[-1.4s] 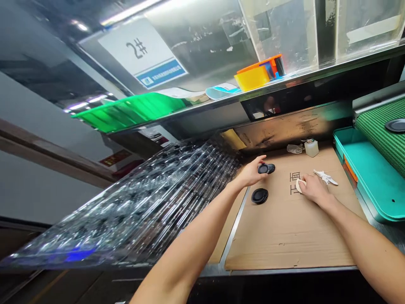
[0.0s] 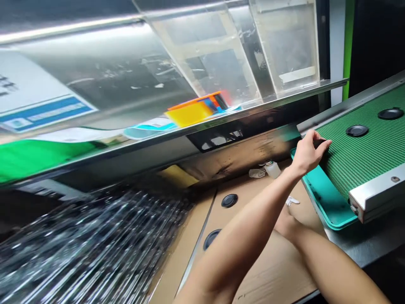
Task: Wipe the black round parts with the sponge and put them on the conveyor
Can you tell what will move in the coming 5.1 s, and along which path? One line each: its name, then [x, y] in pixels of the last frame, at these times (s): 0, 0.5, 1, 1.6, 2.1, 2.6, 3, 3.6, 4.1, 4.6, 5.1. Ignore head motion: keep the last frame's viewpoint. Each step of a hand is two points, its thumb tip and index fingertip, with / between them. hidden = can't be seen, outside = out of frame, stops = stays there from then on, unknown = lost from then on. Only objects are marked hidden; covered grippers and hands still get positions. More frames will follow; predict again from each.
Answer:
black round part: [320, 144] [248, 209] [260, 201] [258, 201] [258, 202] [261, 203] [262, 204] [261, 206] [262, 204] [262, 204] [259, 207]
cream half-round sponge: hidden [262, 195] [251, 196] [250, 199] [257, 204] [256, 208] [261, 208] [256, 199] [261, 190] [261, 191] [258, 199]
left hand: [332, 142]/[321, 142] [233, 203]/[246, 201] [247, 198]/[252, 194] [247, 198]/[252, 195] [244, 198]/[251, 195] [246, 197]/[255, 193] stops
right hand: [262, 210]/[261, 210] [261, 203]/[262, 194] [249, 208]/[250, 199] [248, 208]/[249, 201] [257, 210]/[256, 193] [251, 206]/[254, 201] [256, 207]/[257, 204] [255, 201]/[258, 196] [260, 197]/[266, 190] [257, 202]/[263, 191] [254, 205]/[258, 193]

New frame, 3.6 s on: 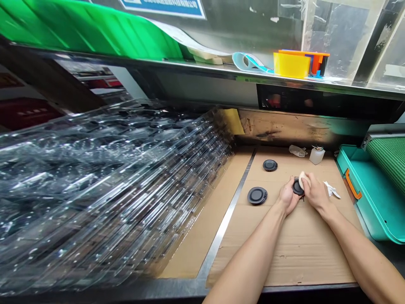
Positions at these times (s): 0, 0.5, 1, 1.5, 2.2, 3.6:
left hand: [293, 176]/[303, 176] [297, 176]/[305, 178] [295, 176]/[303, 177] [293, 176]/[302, 175] [283, 176]/[292, 172] [304, 190]/[298, 186]
right hand: [303, 181]/[303, 177] [306, 179]/[309, 175] [303, 182]/[306, 175] [300, 184]/[303, 174] [311, 183]/[312, 177] [308, 184]/[310, 180]

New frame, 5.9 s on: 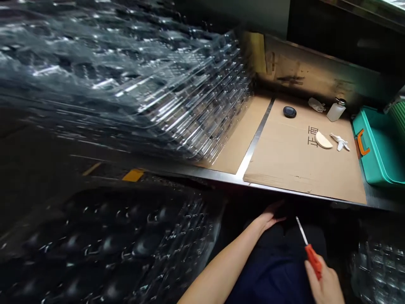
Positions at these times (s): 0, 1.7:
red-handled screwdriver: [311, 253] [296, 238]
right hand: [311, 264]/[310, 256] [296, 246]/[299, 250]

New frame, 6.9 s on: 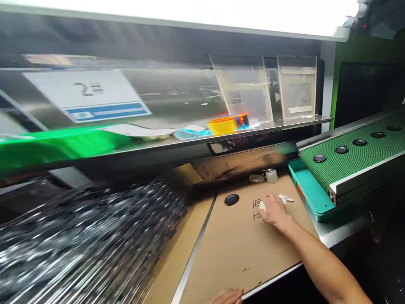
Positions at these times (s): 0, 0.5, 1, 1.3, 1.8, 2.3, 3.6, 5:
black round part: [320, 158] [319, 160] [303, 169] [252, 201] [250, 209] [241, 211] [243, 213] [251, 208]
cream half-round sponge: [263, 207] hidden hidden hidden [254, 204] [243, 208] [261, 200] [255, 201]

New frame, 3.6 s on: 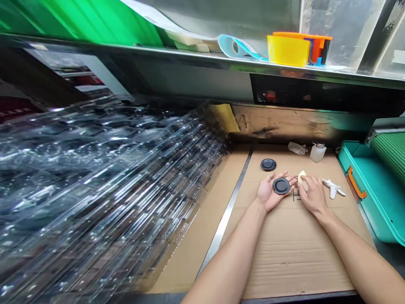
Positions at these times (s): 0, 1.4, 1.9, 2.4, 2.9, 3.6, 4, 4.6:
black round part: [281, 186] [290, 184] [280, 180] [290, 181] [290, 183] [290, 182] [292, 182] [278, 180]
cream half-round sponge: [302, 179] [282, 183] [303, 182] [294, 190] [305, 182] [308, 184] [307, 184] [311, 201]
left hand: [278, 173]/[287, 171] [286, 172]/[296, 173] [273, 172]/[283, 167] [287, 174]/[296, 174] [286, 176]/[295, 177] [296, 183]/[281, 165] [295, 181]/[286, 168] [273, 172]/[282, 170]
right hand: [301, 184]/[300, 177] [292, 184]/[297, 174] [303, 182]/[306, 175] [293, 184]/[292, 184] [299, 181]/[298, 180] [300, 182]/[301, 179] [301, 182]/[301, 179] [321, 180]/[321, 178]

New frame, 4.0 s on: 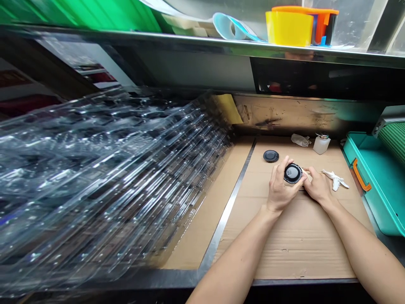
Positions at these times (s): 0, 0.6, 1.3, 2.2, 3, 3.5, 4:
black round part: [293, 173] [280, 171] [295, 173] [296, 175] [288, 172] [290, 178] [293, 180]
cream half-round sponge: [306, 173] [309, 190] stops
small twisted white cloth: [335, 180] hidden hidden [300, 176] [320, 172] [303, 168] [314, 163]
left hand: [296, 172]/[287, 158] [274, 164]/[284, 161] [291, 168]/[300, 166] [291, 169]/[300, 169] [281, 166]/[291, 163] [281, 165]/[299, 176] [287, 164]/[304, 174]
right hand: [304, 174]/[303, 170] [324, 172]/[323, 170] [296, 181]/[294, 183] [298, 180]/[297, 181] [318, 170]/[317, 170] [305, 171]/[302, 169] [315, 161]/[311, 160]

